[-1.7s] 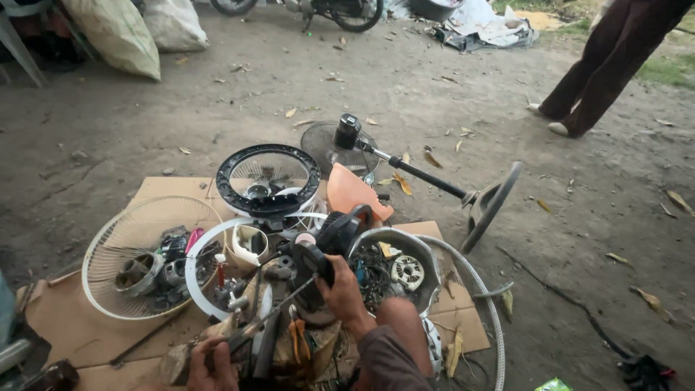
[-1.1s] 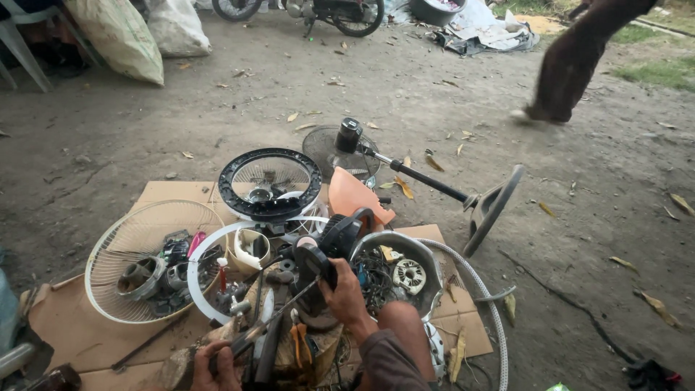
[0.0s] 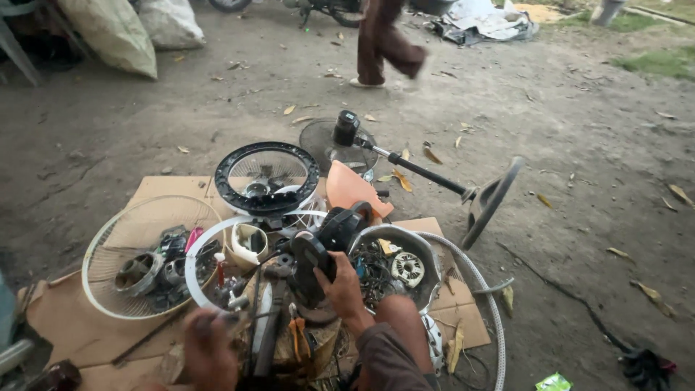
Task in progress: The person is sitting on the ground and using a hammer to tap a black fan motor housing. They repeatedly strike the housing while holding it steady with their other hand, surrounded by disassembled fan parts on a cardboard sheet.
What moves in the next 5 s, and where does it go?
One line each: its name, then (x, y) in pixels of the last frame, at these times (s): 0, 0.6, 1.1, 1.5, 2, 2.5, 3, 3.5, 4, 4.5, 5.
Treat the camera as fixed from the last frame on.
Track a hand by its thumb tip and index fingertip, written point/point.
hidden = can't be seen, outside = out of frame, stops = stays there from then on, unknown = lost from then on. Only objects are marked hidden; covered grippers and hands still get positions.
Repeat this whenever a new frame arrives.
long screwdriver with dark handle: (235, 317) (304, 282) (306, 283) (304, 280) (304, 279) (305, 281) (303, 279) (305, 280) (303, 280) (305, 282) (296, 297)
left hand: (229, 324)/(219, 313) (315, 278)/(309, 273) (315, 279)/(310, 276) (315, 276)/(308, 274) (314, 275)/(309, 277) (317, 276)/(311, 275) (314, 275)/(309, 279) (317, 276)/(312, 279) (315, 277)/(312, 285) (318, 277)/(313, 280) (305, 294)/(306, 303)
right hand: (317, 273)/(327, 255) (318, 278)/(323, 265) stops

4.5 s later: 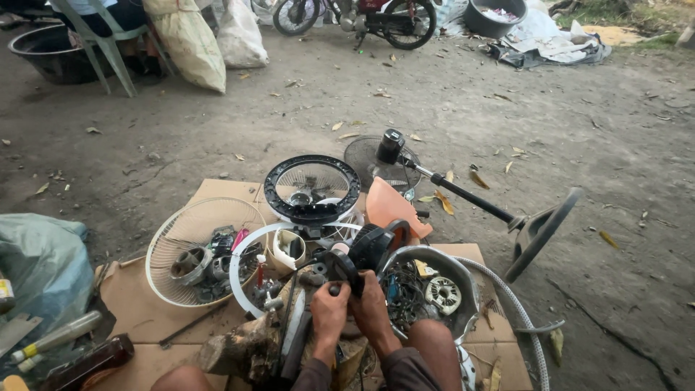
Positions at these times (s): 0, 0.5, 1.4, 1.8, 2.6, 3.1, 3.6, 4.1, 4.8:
black plastic motor housing with oval base: (351, 266) (349, 268) (351, 264) (340, 264) (360, 277) (356, 268) (352, 272) (348, 279) (338, 281)
long screwdriver with dark handle: (335, 288) (325, 302) (272, 318) (273, 329) (275, 307) (280, 309) (281, 313) (294, 315) (297, 310)
left hand: (348, 285)/(343, 288) (334, 300)/(334, 309) (280, 327)/(281, 326) (285, 342)/(278, 327) (242, 323)/(252, 320) (256, 321)/(265, 314) (264, 321)/(269, 316) (284, 325)/(283, 316) (295, 314)/(290, 307)
right hand: (347, 290)/(354, 279) (346, 290)/(358, 277) (353, 284)/(362, 272) (353, 287)/(361, 274) (381, 269)/(380, 267) (373, 279)/(379, 265) (375, 283)/(378, 267) (370, 290)/(375, 266) (347, 289)/(364, 271)

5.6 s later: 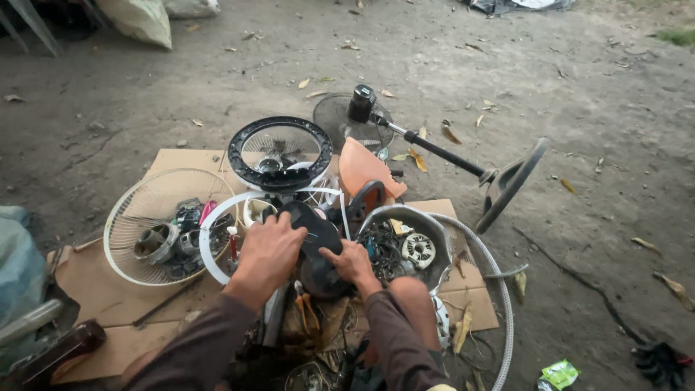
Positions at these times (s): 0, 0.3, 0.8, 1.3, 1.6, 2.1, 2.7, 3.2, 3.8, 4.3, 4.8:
left hand: (294, 239)/(297, 239) (289, 236)/(289, 243) (297, 235)/(293, 237) (294, 230)/(292, 235) (294, 232)/(292, 240) (285, 245)/(282, 246) (296, 244)/(295, 253) (281, 244)/(277, 249) (296, 239)/(294, 251) (303, 232)/(305, 244) (297, 235)/(293, 239)

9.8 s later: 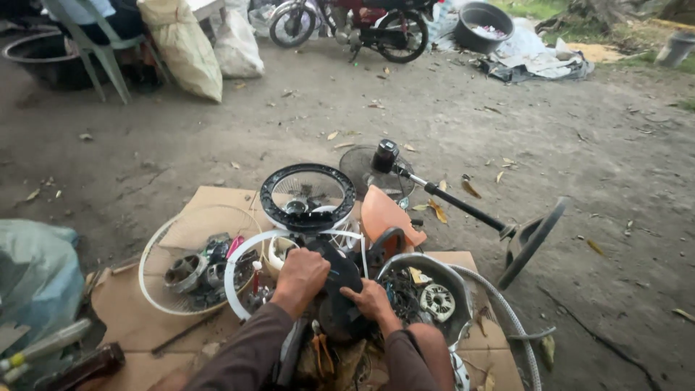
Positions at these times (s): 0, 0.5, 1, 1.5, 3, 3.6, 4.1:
left hand: (319, 268)/(314, 274) (312, 265)/(311, 272) (313, 278)/(308, 278) (318, 270)/(316, 280) (296, 272)/(305, 259) (301, 269)/(311, 258) (309, 272)/(308, 265)

